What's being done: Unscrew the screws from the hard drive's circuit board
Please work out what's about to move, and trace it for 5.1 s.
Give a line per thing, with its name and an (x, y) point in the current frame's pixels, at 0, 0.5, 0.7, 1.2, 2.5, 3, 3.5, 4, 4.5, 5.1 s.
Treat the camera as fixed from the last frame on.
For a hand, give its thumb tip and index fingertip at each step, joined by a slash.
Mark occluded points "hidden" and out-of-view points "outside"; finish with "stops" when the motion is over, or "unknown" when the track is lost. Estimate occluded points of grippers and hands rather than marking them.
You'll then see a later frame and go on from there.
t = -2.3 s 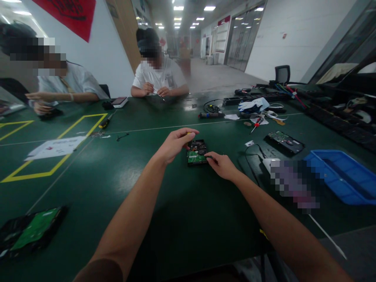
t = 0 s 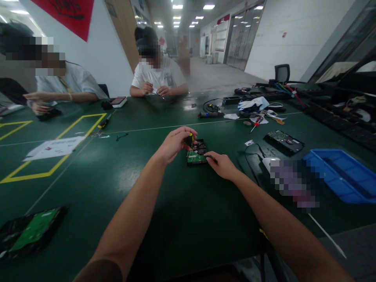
right hand: (208, 158)/(205, 155) (209, 158)/(205, 155) (209, 158)/(205, 155) (213, 154)/(210, 151) (225, 152)/(225, 154) (225, 150)/(226, 152) (220, 151)/(220, 152) (205, 155)/(203, 154) (196, 158)/(195, 158) (203, 154)/(200, 153)

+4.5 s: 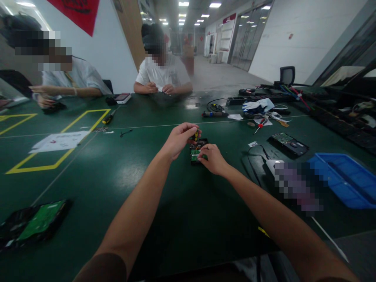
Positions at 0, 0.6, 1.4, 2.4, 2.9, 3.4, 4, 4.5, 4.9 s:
black and yellow screwdriver: (196, 137) (196, 137) (189, 134) (174, 159) (172, 162) (170, 161) (179, 162) (182, 144) (186, 135)
hard drive with green circuit board: (200, 151) (200, 152) (200, 151) (196, 153) (195, 155) (193, 159) (198, 161) (202, 162) (202, 161)
left hand: (198, 129)/(199, 129) (198, 128)/(198, 129) (192, 124)/(193, 125) (186, 143)/(180, 151) (186, 150)/(178, 157) (184, 147)/(179, 153) (195, 149)/(189, 156) (191, 139)/(189, 138) (190, 132)/(189, 127)
right hand: (200, 158)/(199, 158) (207, 153)/(204, 152) (206, 159)/(202, 157) (209, 162)/(209, 144) (208, 165)/(209, 138) (201, 179)/(198, 149) (201, 175)/(197, 155) (203, 174)/(199, 158) (203, 172)/(199, 157)

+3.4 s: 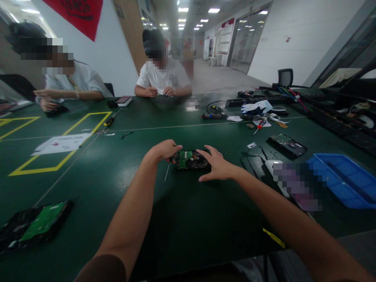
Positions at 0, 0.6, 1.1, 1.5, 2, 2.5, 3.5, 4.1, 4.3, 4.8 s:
black and yellow screwdriver: (170, 162) (179, 163) (182, 145) (186, 136) (188, 138) stops
hard drive with green circuit board: (193, 160) (198, 162) stops
left hand: (184, 148)/(179, 154) (195, 150)/(189, 156) (190, 140)/(189, 139) (189, 133)/(189, 128) (191, 135)/(190, 130) (191, 136)/(191, 130) stops
right hand: (201, 180)/(197, 150) (201, 175)/(197, 156) (203, 174)/(199, 159) stops

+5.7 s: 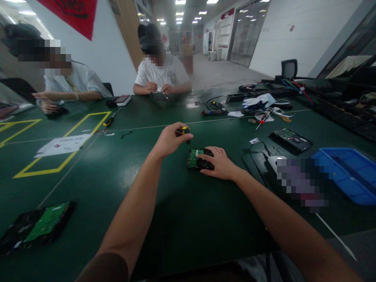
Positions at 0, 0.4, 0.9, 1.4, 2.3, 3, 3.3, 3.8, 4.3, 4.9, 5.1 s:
left hand: (192, 136)/(189, 131) (187, 133)/(185, 125) (183, 131)/(182, 124) (183, 132)/(181, 125) (182, 131)/(180, 124) (186, 133)/(187, 125) (190, 135)/(192, 127) (195, 136)/(198, 127) (193, 131)/(196, 130) (189, 129)/(194, 131) (187, 128)/(192, 129)

